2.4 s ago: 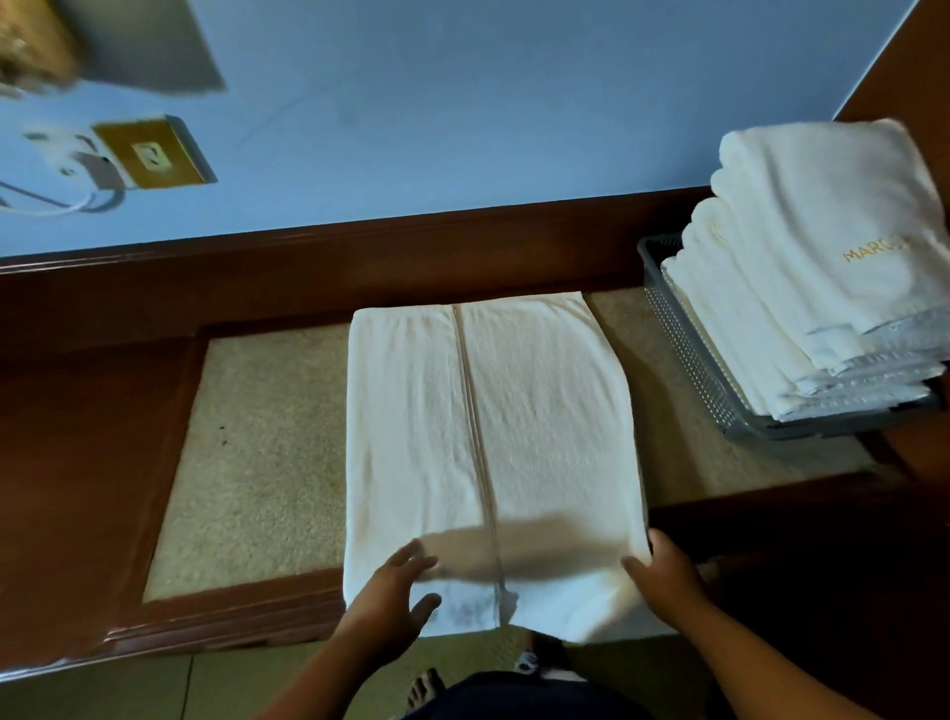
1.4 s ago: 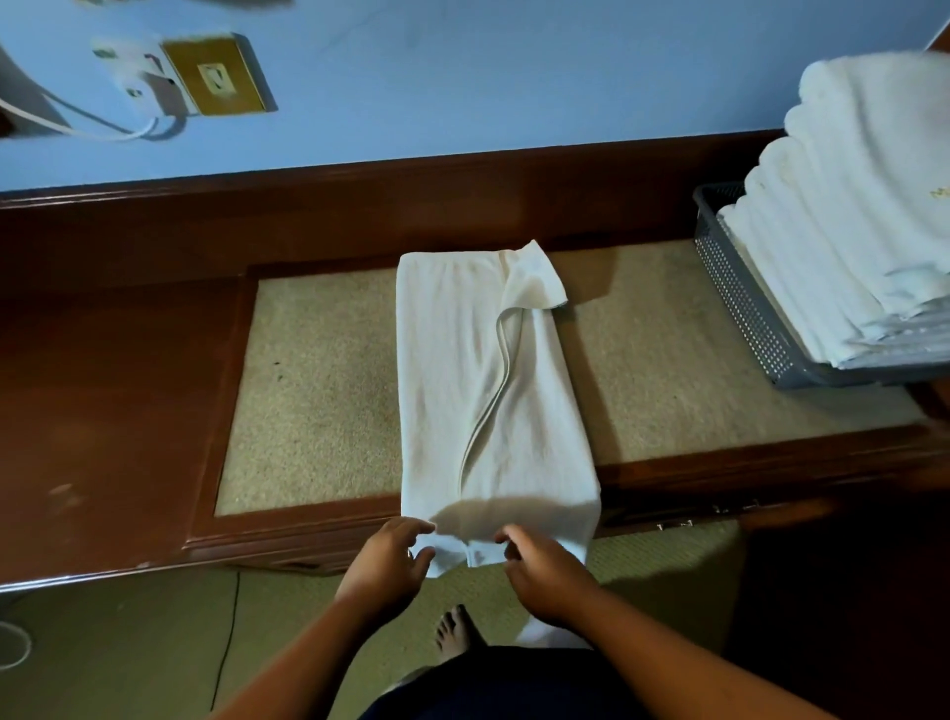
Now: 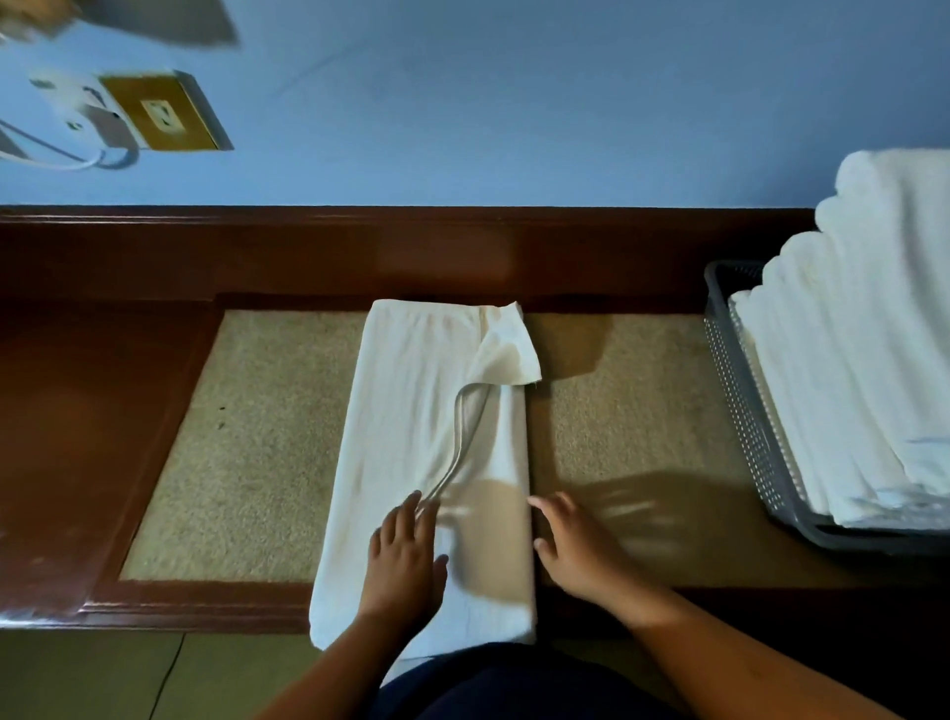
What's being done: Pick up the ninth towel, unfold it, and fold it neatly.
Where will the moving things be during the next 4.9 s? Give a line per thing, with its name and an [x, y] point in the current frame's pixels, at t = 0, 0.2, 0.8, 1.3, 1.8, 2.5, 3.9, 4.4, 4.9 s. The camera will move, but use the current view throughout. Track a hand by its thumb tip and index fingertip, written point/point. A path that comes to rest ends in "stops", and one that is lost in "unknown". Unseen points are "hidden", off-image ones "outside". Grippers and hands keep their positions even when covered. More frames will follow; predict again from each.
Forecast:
white hotel towel with gold lettering: [433, 472] [434, 452] [439, 428] [441, 429] [431, 454] [425, 486] [433, 485] [435, 483] [434, 472]
left hand: [447, 581]/[433, 513] [445, 529]/[421, 470] [429, 397]/[426, 415] [409, 362]/[402, 380] [417, 487]/[397, 503] [385, 621]/[368, 630] [374, 632]/[361, 608] [383, 651]/[431, 621] [379, 641]/[434, 615]
right hand: [536, 537]/[531, 494] [535, 462]/[543, 432] [456, 292]/[451, 295] [483, 369]/[496, 336] [485, 508]/[489, 451] [498, 632]/[488, 564] [497, 683]/[509, 691] [508, 687]/[515, 677] [525, 666]/[532, 672]

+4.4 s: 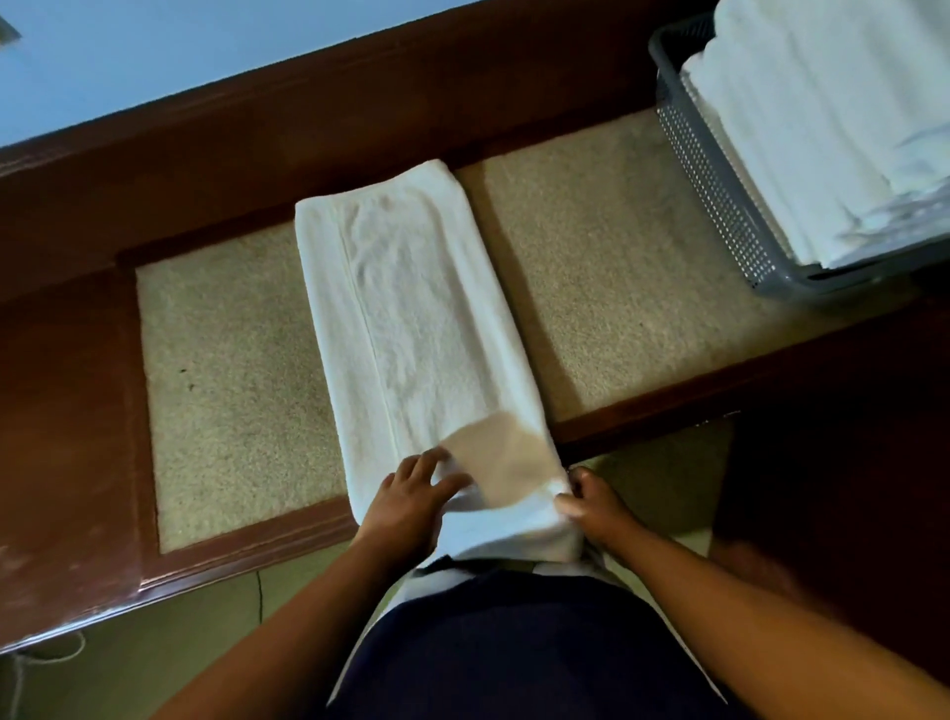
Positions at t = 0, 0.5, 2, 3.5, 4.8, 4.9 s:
white hotel towel with gold lettering: [427, 364] [422, 352] [408, 305] [424, 369] [437, 418] [438, 430]
left hand: [434, 520]/[468, 481] [427, 513]/[469, 475] [385, 228]/[345, 201] [421, 526]/[350, 518] [433, 608]/[394, 591] [426, 622]/[362, 577]
right hand: [554, 507]/[558, 499] [563, 486]/[571, 489] [404, 215]/[422, 174] [539, 485]/[562, 446] [557, 561]/[574, 548] [564, 567]/[581, 549]

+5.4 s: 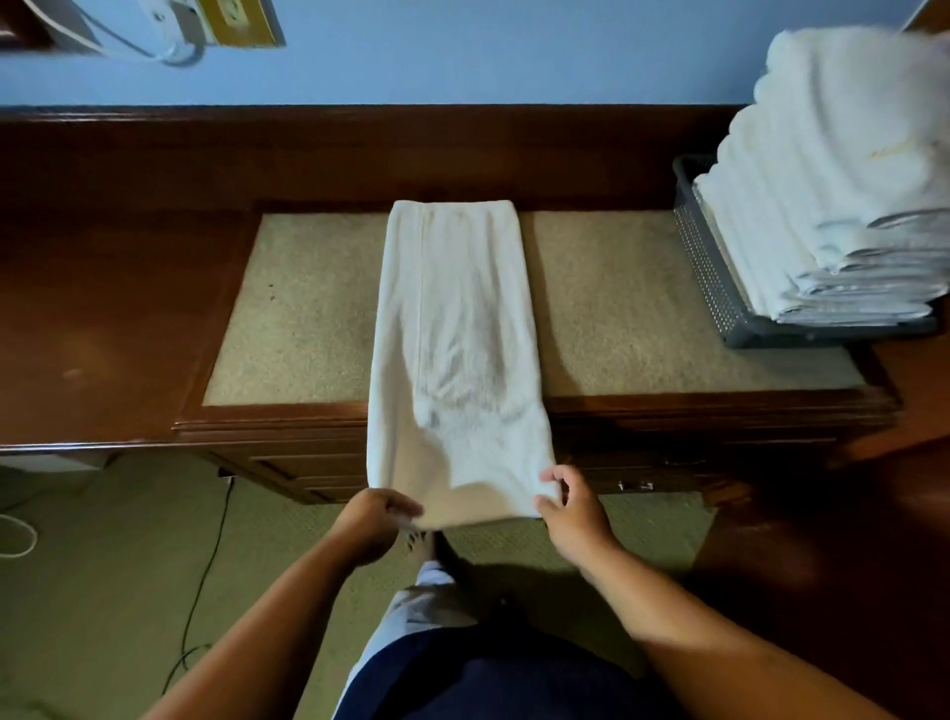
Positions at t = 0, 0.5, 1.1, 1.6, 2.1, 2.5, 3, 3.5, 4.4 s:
white hotel towel with gold lettering: [457, 368] [450, 331] [440, 255] [442, 249] [457, 274] [457, 269] [426, 115] [416, 276] [413, 274]
left hand: [407, 520]/[421, 516] [383, 463]/[401, 470] [398, 292]/[391, 288] [409, 200]/[400, 204] [425, 201]/[416, 207] [418, 207]/[403, 210] [355, 126]/[347, 110] [354, 331]/[341, 319] [346, 331]/[345, 333]
right hand: [538, 500]/[539, 483] [528, 433]/[515, 400] [507, 256]/[511, 249] [505, 192]/[512, 193] [504, 205]/[516, 213] [493, 202]/[513, 203] [505, 145]/[500, 96] [473, 328]/[484, 320] [474, 324]/[475, 332]

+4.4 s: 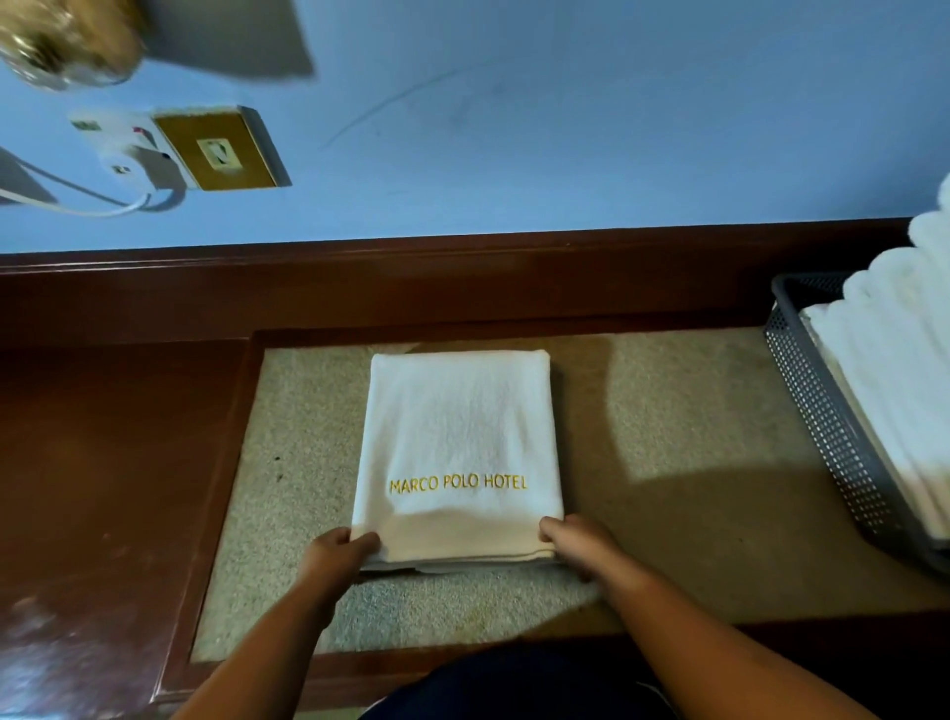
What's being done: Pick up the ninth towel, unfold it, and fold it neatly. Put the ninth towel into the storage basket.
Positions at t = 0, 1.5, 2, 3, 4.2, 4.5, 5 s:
white hotel towel with gold lettering: [459, 456] [468, 495] [467, 486] [465, 490] [707, 448] outside outside
left hand: [376, 547]/[374, 547] [384, 614]/[377, 617] [448, 525]/[430, 459] [410, 538]/[357, 499] [623, 448]/[618, 421] outside outside
right hand: [542, 529]/[545, 543] [565, 590]/[577, 602] [505, 545]/[502, 483] [536, 524]/[581, 493] [819, 446]/[798, 418] outside outside

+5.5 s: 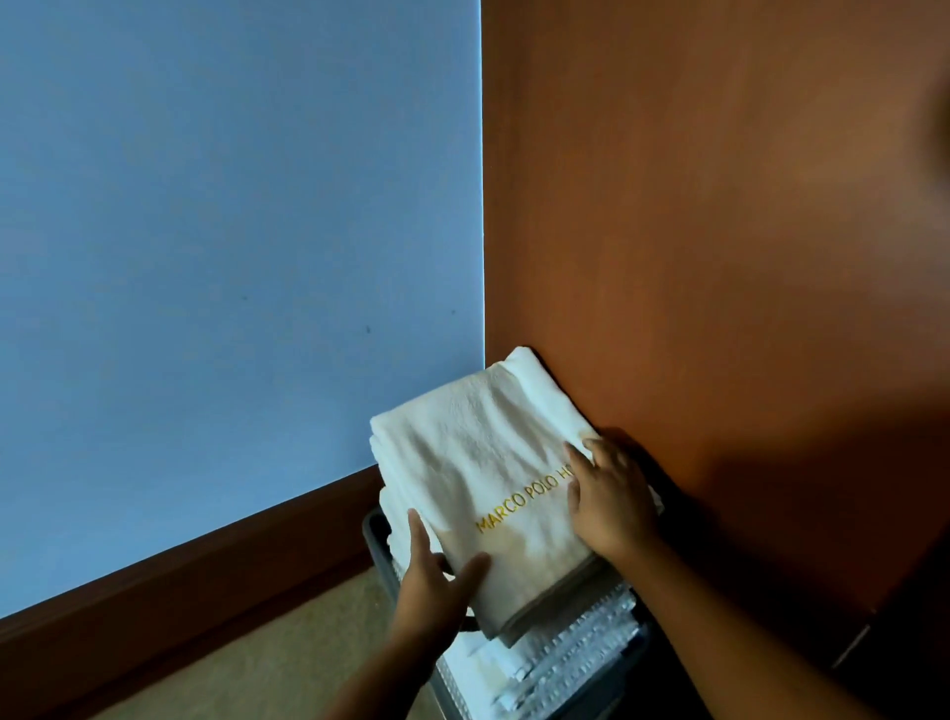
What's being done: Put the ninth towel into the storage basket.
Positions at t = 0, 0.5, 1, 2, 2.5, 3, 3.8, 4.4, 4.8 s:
left hand: [488, 561]/[413, 505] [489, 503]/[483, 457] [533, 422]/[530, 383] [490, 447]/[484, 411] [532, 561]/[480, 481] [541, 574]/[474, 510] [511, 565]/[431, 548] [484, 486]/[461, 429] [512, 456]/[504, 413]
right hand: [573, 499]/[571, 466] [533, 504]/[547, 459] [509, 515]/[530, 473] [519, 491]/[560, 460] [542, 512]/[585, 481] [563, 529]/[600, 495] [563, 516]/[603, 501] [534, 517]/[571, 476] [529, 512]/[564, 475]

